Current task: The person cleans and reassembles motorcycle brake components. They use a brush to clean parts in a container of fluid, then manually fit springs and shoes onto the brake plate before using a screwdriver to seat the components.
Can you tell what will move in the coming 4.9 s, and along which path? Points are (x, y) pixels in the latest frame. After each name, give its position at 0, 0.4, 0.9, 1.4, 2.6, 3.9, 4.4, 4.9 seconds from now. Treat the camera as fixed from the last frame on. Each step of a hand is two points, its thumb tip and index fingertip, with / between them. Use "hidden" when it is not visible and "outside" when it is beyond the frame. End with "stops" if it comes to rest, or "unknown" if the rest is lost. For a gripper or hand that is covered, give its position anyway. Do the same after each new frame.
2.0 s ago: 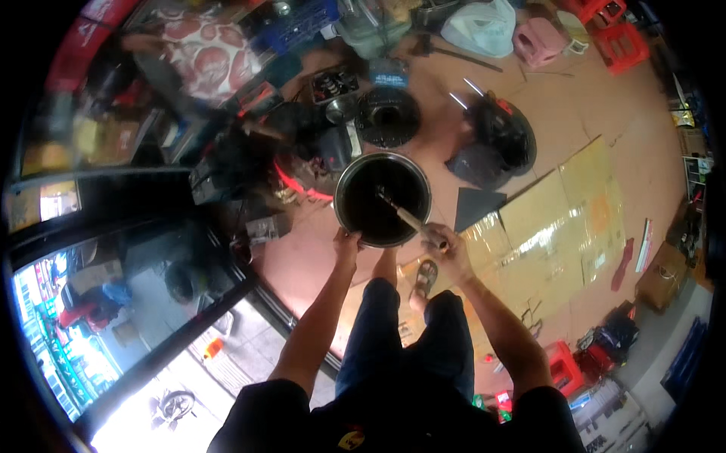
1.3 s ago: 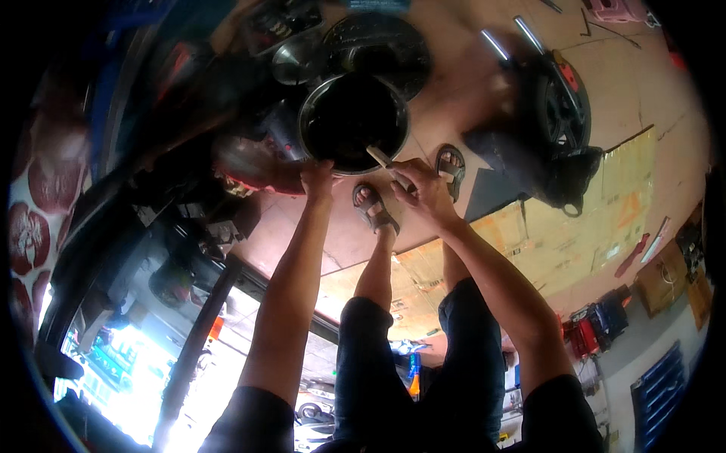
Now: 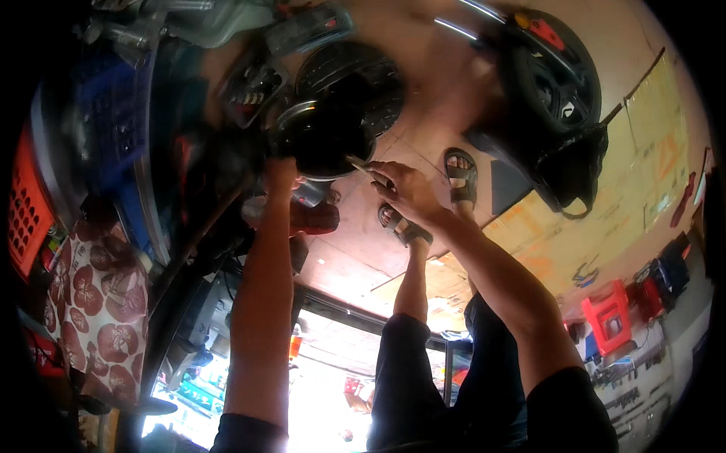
round metal basin: (322, 139) (309, 131) (303, 124) (304, 130) (307, 162) (297, 244) (281, 393) (335, 421)
wooden-handled brush: (361, 165) (350, 157) (352, 153) (363, 146) (361, 126) (324, 320) (305, 401) (344, 420)
left hand: (292, 158)/(298, 170) (272, 138)/(274, 147) (268, 120)/(268, 129) (269, 146)/(273, 152) (295, 201)/(284, 196) (323, 288)/(312, 275) (321, 395)/(311, 384) (356, 420)/(357, 415)
right hand: (377, 187)/(373, 167) (372, 183)/(366, 162) (374, 180)/(367, 159) (382, 169)/(375, 150) (373, 137)/(371, 121) (388, 359)/(371, 343) (299, 395)/(316, 375) (316, 372)/(324, 362)

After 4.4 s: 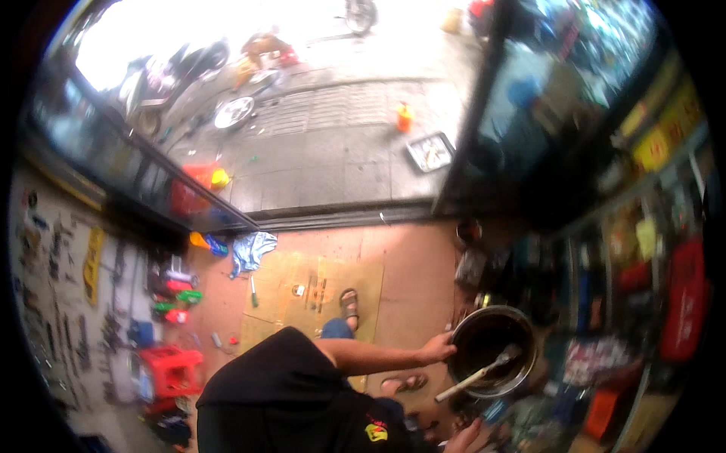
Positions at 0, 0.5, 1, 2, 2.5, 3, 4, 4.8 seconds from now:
round metal basin: (491, 351) (353, 155) (247, 101) (175, 96) (165, 94) (152, 100) (159, 104) (176, 111)
wooden-handled brush: (476, 375) (354, 185) (254, 111) (179, 100) (167, 97) (153, 104) (158, 108) (173, 116)
left hand: (455, 349)/(462, 340) (327, 177)/(328, 176) (240, 126)/(241, 127) (176, 112)/(176, 114) (164, 108)/(164, 109) (150, 114)/(151, 114) (155, 119)/(155, 120) (170, 123)/(169, 125)
right hand: (485, 413)/(475, 409) (432, 260)/(426, 271) (366, 157)/(371, 170) (253, 97)/(257, 101) (207, 81)/(209, 84) (190, 86)/(191, 88) (171, 94)/(172, 96) (178, 99)/(181, 99)

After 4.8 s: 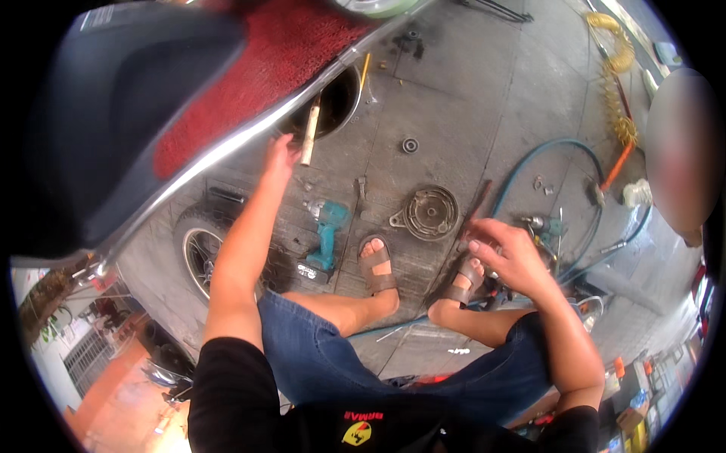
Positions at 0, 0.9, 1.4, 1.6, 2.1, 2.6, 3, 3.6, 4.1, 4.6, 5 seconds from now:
round metal basin: (326, 102) (338, 71) stops
wooden-handled brush: (312, 125) (338, 93) stops
small round metal spacer: (410, 146) (410, 146) (410, 146) (410, 146) (410, 146) (410, 146) (410, 146) (410, 146) (410, 146) (410, 146) (428, 145)
left hand: (290, 134)/(284, 133) (298, 222)/(299, 218) (311, 156)/(317, 145) (393, 117)/(401, 101) (343, 18)/(501, 69) (340, 96)/(354, 75) (419, 110)/(420, 82) (340, 62)/(320, 29) (358, 67)/(320, 34) (360, 67)/(323, 33) (370, 62)/(331, 29)
right hand: (475, 244)/(476, 223) (488, 226)/(488, 205) (528, 154)/(506, 153) (528, 119)/(487, 117) (391, 209)/(400, 155) (357, 130)/(358, 118) (380, 127)/(375, 116) (463, 86)/(462, 81) (409, 39)/(406, 32) (395, 58)/(395, 46) (411, 153)/(400, 148)

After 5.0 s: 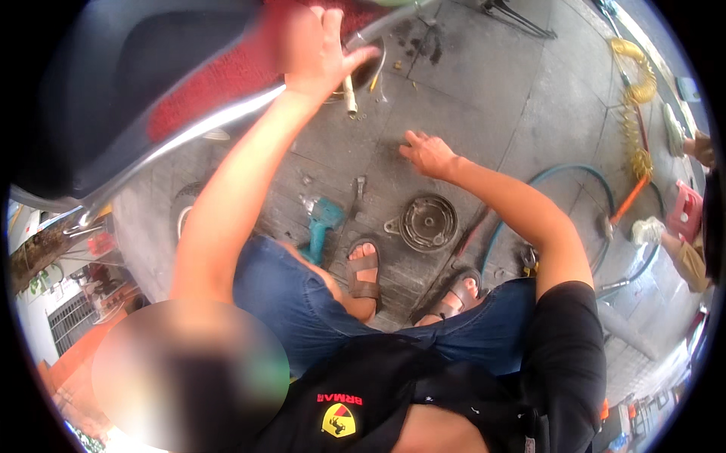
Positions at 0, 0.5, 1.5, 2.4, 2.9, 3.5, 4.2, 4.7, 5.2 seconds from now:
wooden-handled brush: (349, 93) (349, 93) (349, 93) (349, 93) (349, 93) (363, 100) (376, 118) (370, 117) (379, 115)
short metal brake cam shaft: (360, 193) (360, 193) (360, 193) (355, 186) (353, 183) (305, 149) (316, 126) (326, 100) (327, 102)
small round metal spacer: (435, 151) (458, 153) stops
teal cordless impact wrench: (321, 224) (321, 224) (322, 218) (255, 233) stops
left hand: (377, 53)/(340, 15) (355, 68)/(342, 26) (318, 206)/(312, 206) (367, 178)/(358, 167) (353, 187)/(354, 174) (303, 151)/(304, 149) (314, 129)/(314, 126) (325, 103)/(324, 101) (325, 106)/(323, 105)
right hand: (416, 159)/(406, 152) (462, 160)/(465, 140) (463, 197)/(473, 195) (439, 180)/(446, 176) (348, 117)/(353, 89) (384, 125)/(378, 110) (397, 142)/(396, 123) (402, 139)/(409, 131) (417, 135)/(418, 133)

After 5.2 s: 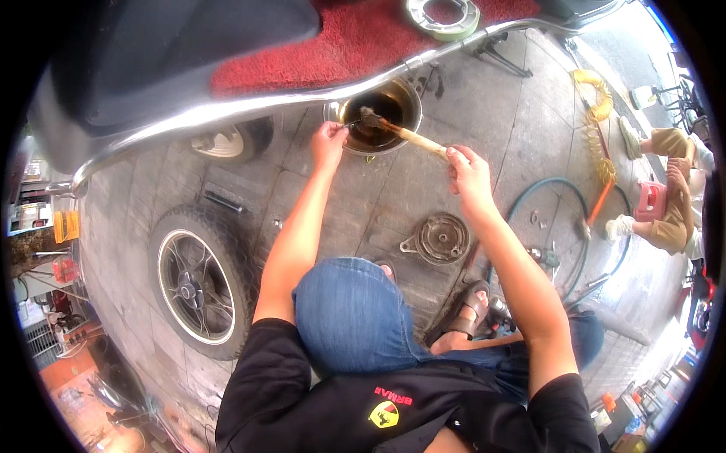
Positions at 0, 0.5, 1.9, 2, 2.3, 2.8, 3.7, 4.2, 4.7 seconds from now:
wooden-handled brush: (408, 135) (416, 126) (410, 146) (411, 146) (413, 141) (419, 135) (401, 154) stops
short metal brake cam shaft: (349, 125) (346, 123) (351, 120) (352, 120) (354, 121) (354, 121) (340, 145) (349, 139) (487, 118)
round drum brake plate: (441, 238) (441, 238) (441, 238) (441, 238) (441, 238) (441, 238) (441, 238) (453, 211) (531, 140)
left hand: (346, 129)/(343, 128) (339, 126)/(336, 125) (345, 127)/(342, 124) (345, 127)/(342, 124) (346, 129)/(343, 122) (345, 122)/(345, 117) (337, 154)/(333, 152) (347, 143)/(343, 140) (490, 118)/(487, 103)
right hand: (451, 148)/(445, 150) (437, 142)/(442, 133) (439, 168)/(437, 165) (438, 168)/(437, 165) (438, 166)/(442, 157) (434, 157)/(443, 137) (468, 219)/(475, 218) (470, 208)/(475, 203) (545, 147)/(539, 139)

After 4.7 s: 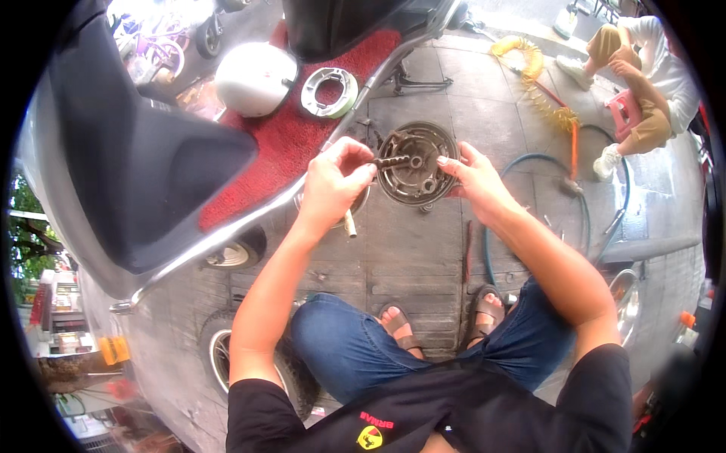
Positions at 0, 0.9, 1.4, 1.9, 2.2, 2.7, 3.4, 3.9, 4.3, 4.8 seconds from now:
short metal brake cam shaft: (389, 162) (408, 153) (394, 146) (379, 140) (397, 142) (405, 148) (407, 154) (387, 135) (401, 143) (352, 126)
round drum brake plate: (417, 163) (428, 144) (413, 132) (417, 134) (420, 133) (423, 139) (425, 142) (423, 137) (417, 141) (412, 145)
left hand: (373, 170)/(368, 159) (393, 160)/(402, 149) (395, 151)/(386, 147) (376, 143)/(369, 135) (388, 146)/(383, 136) (393, 155)/(400, 144) (399, 160)/(402, 150) (375, 140)/(371, 130) (387, 144)/(390, 130) (336, 132)/(331, 124)
right hand: (441, 157)/(441, 151) (429, 147)/(429, 147) (425, 145)/(435, 141) (437, 137)/(439, 137) (436, 135)/(437, 137) (430, 141)/(432, 144) (430, 143)/(435, 140) (436, 136)/(436, 137) (437, 135)/(435, 138) (431, 143)/(431, 144)

